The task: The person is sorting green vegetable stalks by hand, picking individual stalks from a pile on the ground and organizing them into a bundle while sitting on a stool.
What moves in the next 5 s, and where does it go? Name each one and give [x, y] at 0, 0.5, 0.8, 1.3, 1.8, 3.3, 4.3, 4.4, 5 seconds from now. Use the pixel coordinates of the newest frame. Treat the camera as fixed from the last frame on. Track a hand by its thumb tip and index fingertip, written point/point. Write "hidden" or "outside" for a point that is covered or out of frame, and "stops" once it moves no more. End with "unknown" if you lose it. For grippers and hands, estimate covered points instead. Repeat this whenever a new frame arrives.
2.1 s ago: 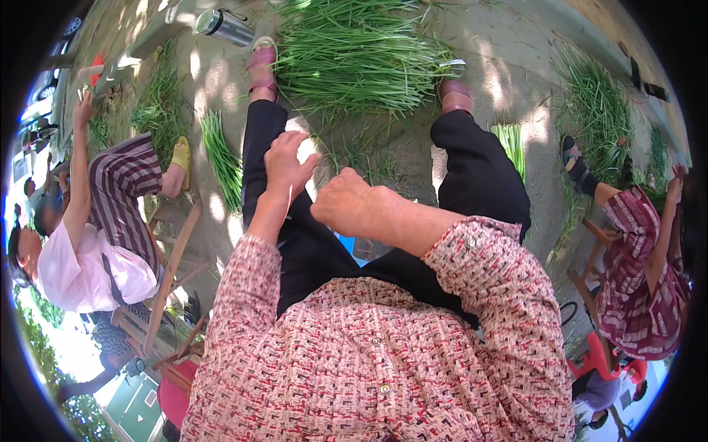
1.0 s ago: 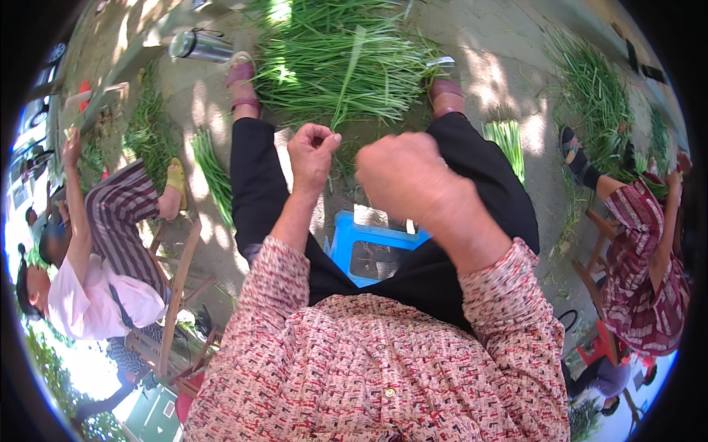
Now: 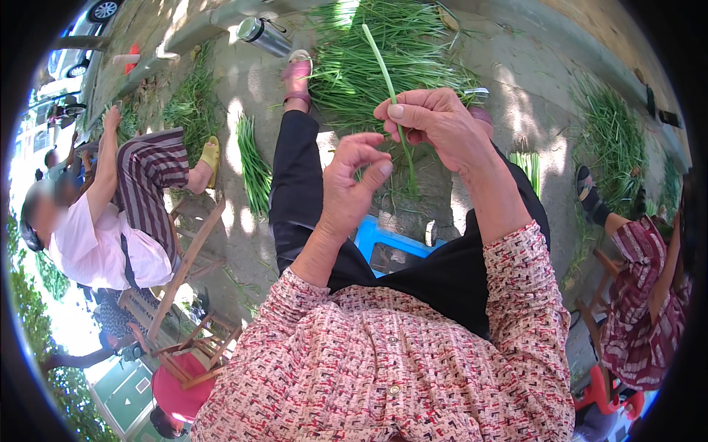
single green chive stalk: [395, 108] [367, 134] [386, 137] [389, 130] [377, 137] [495, 105] [502, 108] [501, 110] [471, 122]
bunch of green chive stalks: hidden hidden hidden hidden hidden hidden [386, 114] [385, 113] [315, 141]
left hand: [389, 165]/[384, 156] [365, 115]/[379, 117] [316, 95]/[338, 101] [326, 91]/[349, 95] [320, 99]/[336, 112] [384, 147]/[387, 140] [383, 122]/[382, 123] [380, 122]/[381, 122] [302, 127]/[322, 122]
right hand: [392, 107]/[382, 119] [377, 153]/[376, 162] [381, 144]/[381, 154] [391, 144]/[392, 149] [379, 140]/[383, 152] [528, 46]/[504, 43] [528, 59]/[504, 56] [527, 59]/[503, 58] [460, 68]/[446, 81]

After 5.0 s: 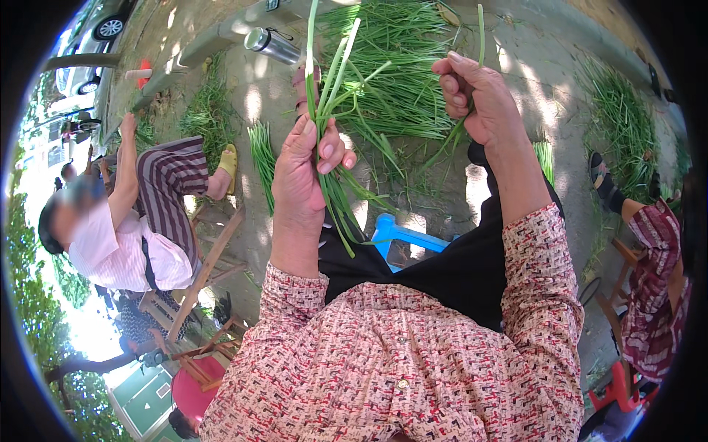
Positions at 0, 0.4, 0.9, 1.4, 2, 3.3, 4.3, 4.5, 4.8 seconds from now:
single green chive stalk: [470, 108] [466, 163] [435, 234] [422, 244] [426, 261] [419, 255] [385, 273] [388, 266] [396, 263]
bunch of green chive stalks: [322, 135] [320, 195] [324, 280] [339, 254] [366, 264] [350, 300] [361, 286] [350, 281] [353, 272]
left hand: [309, 122]/[327, 117] [302, 189]/[330, 183] [312, 271]/[338, 274] [326, 264]/[345, 257] [361, 271]/[370, 258] [250, 261]/[267, 239] [352, 275]/[371, 258] [339, 263]/[357, 244] [341, 254]/[353, 238]
right hand: [454, 57]/[442, 70] [444, 134]/[429, 127] [400, 239]/[395, 218] [394, 241]/[378, 236] [378, 267]/[371, 246] [377, 274]/[379, 268] [357, 288]/[360, 286] [359, 277]/[361, 279] [363, 268]/[365, 267]

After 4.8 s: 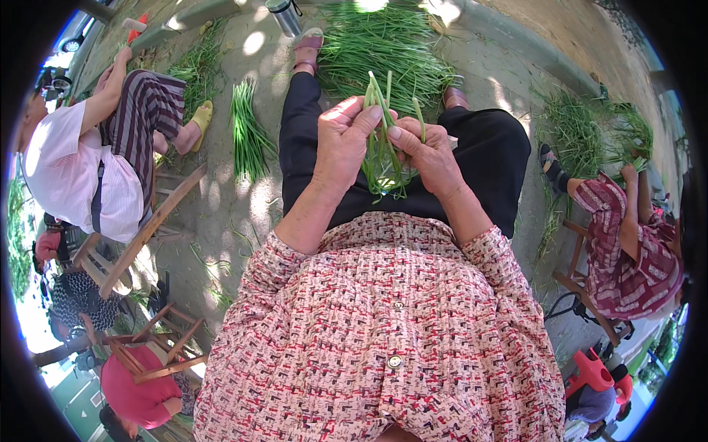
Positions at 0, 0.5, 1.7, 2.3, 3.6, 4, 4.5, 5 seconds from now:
single green chive stalk: [421, 127] [429, 128] [401, 147] [482, 135] [387, 125] [395, 114] [374, 125] hidden
bunch of green chive stalks: [379, 138] [385, 136] [349, 135] [309, 123] [332, 140] [345, 138] [348, 145] [350, 146]
left hand: [380, 108]/[387, 104] [380, 116]/[390, 113] [334, 95]/[342, 93] [255, 88]/[261, 78] [287, 94]/[295, 78] [333, 105]/[338, 92] [363, 112]/[359, 108] [362, 109]/[364, 106]
right hand: [393, 129]/[388, 140] [395, 130]/[389, 137] [399, 164]/[405, 163] [471, 96]/[458, 90] [362, 137]/[361, 140] [373, 126]/[360, 116] [357, 137]/[352, 139] [371, 128]/[369, 100]

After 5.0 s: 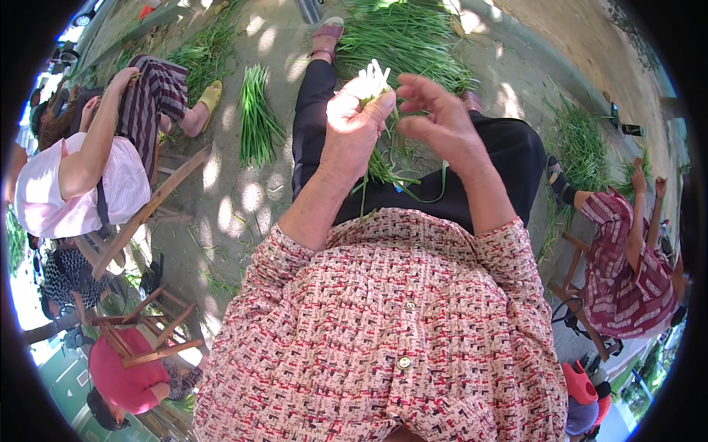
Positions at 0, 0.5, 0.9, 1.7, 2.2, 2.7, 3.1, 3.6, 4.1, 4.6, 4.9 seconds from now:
bunch of green chive stalks: [378, 133] [393, 125] [400, 123] [380, 112] [386, 103] [343, 94] [339, 105] stops
left hand: [395, 96]/[395, 94] [413, 116]/[415, 106] [416, 112]/[414, 112] [367, 65]/[380, 61] [359, 66]/[375, 56] [264, 57]/[284, 60] [246, 83]/[259, 79] [253, 75]/[266, 72] [256, 80]/[270, 77] [255, 83]/[271, 79] [250, 83]/[262, 80]
right hand: [400, 117]/[399, 89] [408, 101]/[414, 91] [419, 68]/[423, 78] [365, 134]/[378, 111] [383, 113]/[382, 127] [423, 146]/[427, 154] [479, 156]/[469, 147] [435, 140]/[433, 125] [409, 142]/[406, 130] [414, 133]/[412, 132] [417, 137]/[420, 133]

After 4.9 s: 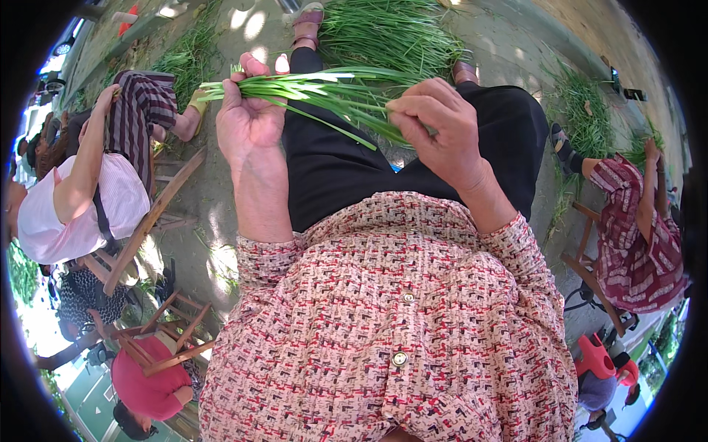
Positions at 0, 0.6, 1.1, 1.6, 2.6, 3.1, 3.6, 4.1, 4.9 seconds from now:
bunch of green chive stalks: [313, 90] [308, 90] [306, 91] [294, 96] [232, 110] [233, 112] [226, 111] [241, 110] [244, 120]
left hand: [224, 84]/[234, 78] [217, 84]/[225, 81] [216, 86]/[224, 83] [201, 99]/[221, 89] [145, 146]/[149, 149] [149, 143]/[151, 142] [133, 151]/[134, 153] [143, 136]/[144, 135] [179, 106]/[200, 100]
right hand: [398, 113]/[401, 109] [389, 121]/[393, 106] [392, 122]/[389, 108] [424, 85]/[424, 87] [392, 132]/[379, 96] [371, 132]/[370, 137] [410, 129]/[408, 128] [371, 113]/[358, 101] [411, 139]/[409, 112]

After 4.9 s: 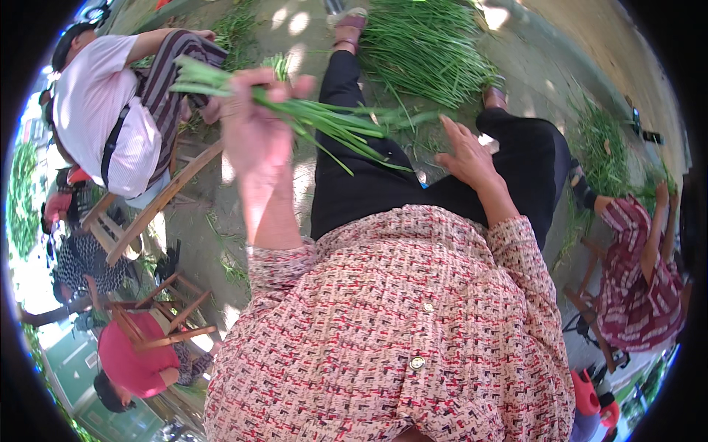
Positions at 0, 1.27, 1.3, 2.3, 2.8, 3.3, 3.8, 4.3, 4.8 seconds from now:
bunch of green chive stalks: [297, 110] [430, 126] [430, 126] [433, 140] [429, 144] [430, 154] [441, 161] [484, 128] [471, 120]
left hand: [231, 83]/[255, 81] [439, 123]/[454, 128] [439, 124]/[454, 130] [437, 125]/[454, 133] [441, 139]/[451, 149] [435, 156]/[440, 167] [445, 170]/[454, 160] [432, 165]/[431, 157] [373, 147]/[375, 147]
right hand: [443, 156]/[444, 129] [443, 94]/[442, 104] [442, 97]/[441, 101] [440, 111]/[436, 62] [452, 123]/[447, 71] [420, 150]/[400, 137] [441, 139]/[414, 146] [544, 94]/[530, 94] [581, 111]/[574, 112]

